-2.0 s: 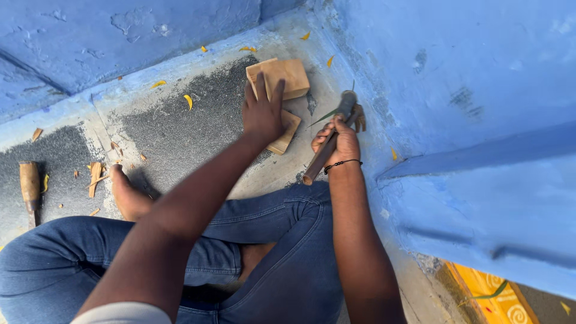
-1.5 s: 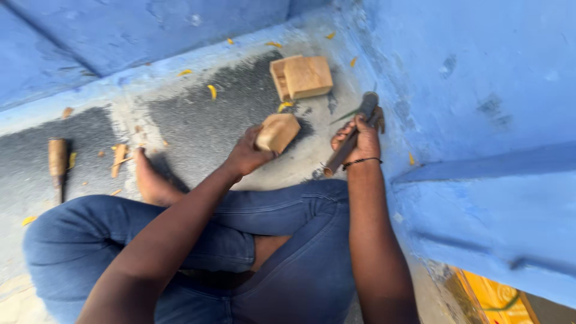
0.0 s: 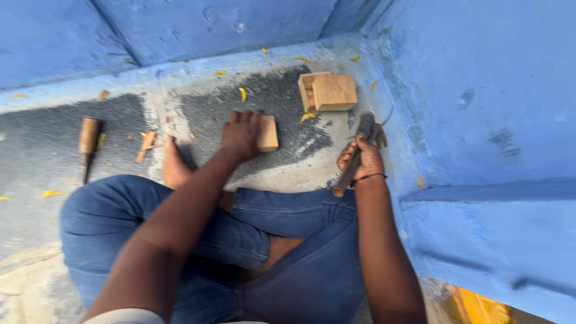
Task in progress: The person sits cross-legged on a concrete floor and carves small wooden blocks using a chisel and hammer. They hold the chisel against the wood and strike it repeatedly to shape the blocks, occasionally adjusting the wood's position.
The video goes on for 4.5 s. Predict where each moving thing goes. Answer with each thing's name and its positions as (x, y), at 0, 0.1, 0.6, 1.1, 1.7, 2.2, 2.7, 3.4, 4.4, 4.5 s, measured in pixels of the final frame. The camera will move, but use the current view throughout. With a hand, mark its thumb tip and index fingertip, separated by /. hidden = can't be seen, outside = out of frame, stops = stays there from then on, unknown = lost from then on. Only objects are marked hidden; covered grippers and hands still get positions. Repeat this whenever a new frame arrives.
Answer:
light wooden block: (265, 133) (262, 131) (246, 135) (231, 104) (226, 97) (189, 79) (190, 95) (182, 124) (222, 128) (223, 128)
claw hammer: (356, 158) (354, 158) (356, 160) (358, 150) (359, 150) (357, 141) (364, 139) (360, 138) (352, 237) (343, 245)
wide chisel with metal-sleeved handle: (359, 142) (357, 140) (359, 138) (357, 133) (355, 135) (355, 127) (365, 125) (360, 116) (337, 216) (327, 226)
left hand: (256, 150)/(257, 115) (259, 152)/(253, 118) (242, 160)/(243, 107) (240, 140)/(216, 72) (222, 120)/(206, 70) (176, 80)/(165, 65) (182, 96)/(170, 80) (192, 154)/(157, 98) (220, 153)/(200, 112) (221, 152)/(200, 113)
right hand: (356, 134)/(355, 142) (356, 135)/(355, 144) (358, 131)/(356, 141) (357, 127)/(355, 133) (355, 129)/(353, 135) (355, 123)/(353, 127) (365, 112)/(361, 121) (362, 109)/(359, 118) (337, 220)/(336, 190) (325, 233)/(322, 199)

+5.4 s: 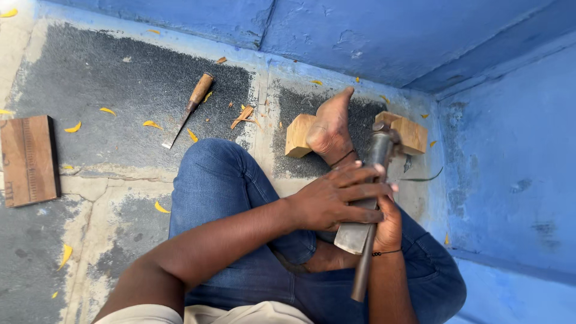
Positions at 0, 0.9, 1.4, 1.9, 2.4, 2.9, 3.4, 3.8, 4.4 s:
claw hammer: (372, 212) (370, 198) (369, 196) (401, 193) (446, 145) (462, 136) (457, 128) (388, 112) (425, 86)
wide chisel with metal-sleeved handle: (369, 191) (359, 185) (312, 111) (299, 125) (280, 128) (287, 131) stops
left hand: (351, 225)/(382, 215) (348, 183)/(354, 154) (332, 111)/(325, 111) (322, 109)/(310, 113) (306, 104)/(297, 116) (312, 110)/(300, 119) (313, 111)/(301, 118) (304, 109)/(295, 110) (314, 114)/(302, 117)
right hand: (385, 190)/(368, 178) (354, 198)/(370, 178) (349, 198)/(359, 178) (378, 200)/(384, 176) (465, 112)/(459, 124) (471, 120)/(462, 125) (450, 118)/(439, 118) (400, 117)/(405, 114) (424, 110)/(419, 110)

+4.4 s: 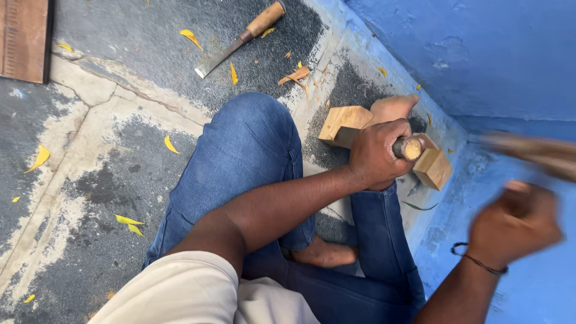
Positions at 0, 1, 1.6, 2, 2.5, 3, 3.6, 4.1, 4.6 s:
claw hammer: (531, 189) (549, 254) (555, 268) (472, 190) (520, 217) (534, 270) (549, 270) (535, 252) (451, 205)
wide chisel with metal-sleeved handle: (378, 143) (377, 137) (379, 157) (375, 142) (376, 144) (378, 143) (381, 134) (375, 139) (374, 145)
left hand: (421, 149)/(405, 141) (419, 142)/(407, 132) (416, 169)/(409, 157) (413, 143)/(402, 136) (412, 155)/(403, 142) (421, 161)/(423, 139) (424, 144)/(415, 125) (418, 144)/(408, 133) (418, 157)/(407, 144)
right hand: (509, 206)/(506, 203) (520, 228)/(513, 230) (521, 223)/(515, 225) (470, 204)/(468, 209) (478, 211)/(472, 213) (531, 245)/(516, 253) (515, 235)/(509, 243) (495, 223)/(493, 227) (456, 212)/(456, 217)

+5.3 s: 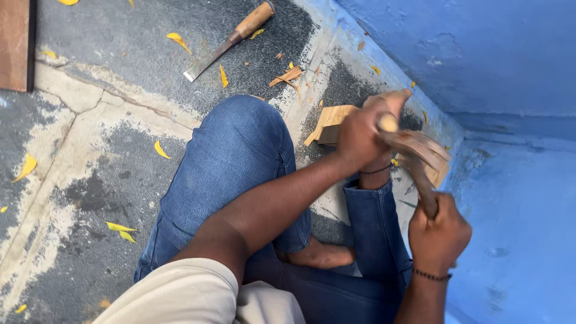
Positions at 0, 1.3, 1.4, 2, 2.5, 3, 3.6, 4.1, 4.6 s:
claw hammer: (426, 191) (464, 167) (430, 162) (445, 166) (513, 218) (522, 238) (519, 243) (506, 227) (494, 213)
wide chisel with metal-sleeved handle: (358, 130) (359, 107) (351, 114) (368, 125) (369, 132) (366, 131) (353, 135) (362, 128) (361, 134)
left hand: (413, 129)/(403, 116) (405, 97)/(386, 97) (400, 106)/(383, 98) (419, 122)/(409, 104) (418, 130)/(403, 123) (415, 127)/(400, 120) (402, 127)/(387, 119) (410, 123)/(395, 119) (405, 127)/(390, 125)
right hand: (427, 197)/(431, 200) (455, 189)/(458, 190) (428, 179)/(438, 185) (434, 190)/(442, 200) (480, 211)/(469, 214) (486, 208)/(478, 217) (490, 221)/(481, 228) (471, 211)/(465, 214) (454, 205)/(459, 213)

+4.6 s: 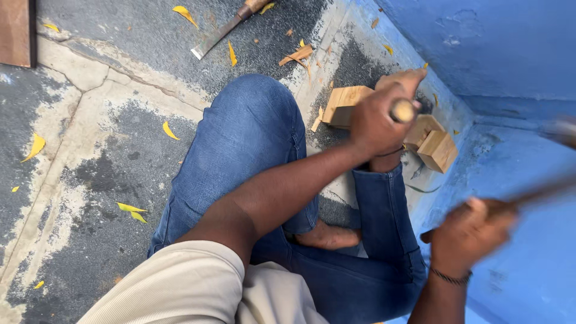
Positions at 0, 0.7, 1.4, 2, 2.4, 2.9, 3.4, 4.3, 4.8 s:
light wooden block: (345, 106) (345, 106) (345, 106) (345, 106) (345, 106) (356, 110) (355, 126) (346, 106) (364, 109)
claw hammer: (513, 203) (463, 170) (436, 178) (390, 238) (392, 250) (391, 245) (392, 244) (369, 230) (365, 228)
wide chisel with metal-sleeved handle: (371, 114) (386, 116) (387, 114) (326, 232) (288, 265) stops
left hand: (421, 107)/(404, 104) (432, 121)/(424, 104) (435, 111)/(415, 96) (334, 246)/(364, 208) (333, 212)/(360, 178) (356, 148)/(390, 97) (350, 159)/(384, 114) (364, 116)/(349, 77) (351, 140)/(351, 103)
right hand: (469, 193)/(473, 202) (437, 187)/(448, 197) (418, 200)/(424, 208) (386, 236)/(381, 235) (391, 245)/(386, 246) (388, 238)/(384, 241) (388, 239)/(385, 240) (368, 224)/(365, 224) (361, 225)/(358, 224)

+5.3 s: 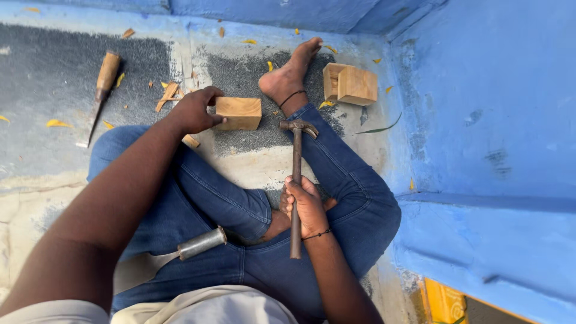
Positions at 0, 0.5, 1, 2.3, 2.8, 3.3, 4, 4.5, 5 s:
light wooden block: (238, 113) (225, 115) stops
claw hammer: (297, 182) (310, 180) (306, 207) (294, 155) (295, 157) (288, 156) (287, 159) (283, 161) (304, 136)
wide chisel with metal-sleeved handle: (172, 256) (172, 256) (169, 266) (204, 74) (196, 67) (204, 72) (201, 68) (198, 66) (198, 63)
left hand: (223, 122)/(222, 94) (227, 131)/(215, 109) (190, 280)/(200, 240) (235, 60)/(215, 64) (226, 52)/(208, 59) (236, 58)/(222, 63) (235, 54)/(221, 59) (231, 47)/(213, 53) (228, 46)/(211, 54)
right hand: (289, 179)/(289, 181) (299, 175)/(301, 173) (294, 208)/(294, 205) (279, 194)/(282, 206) (280, 195)/(283, 206) (276, 198)/(281, 208) (276, 200)/(282, 211) (271, 200)/(278, 211) (286, 188)/(291, 195)

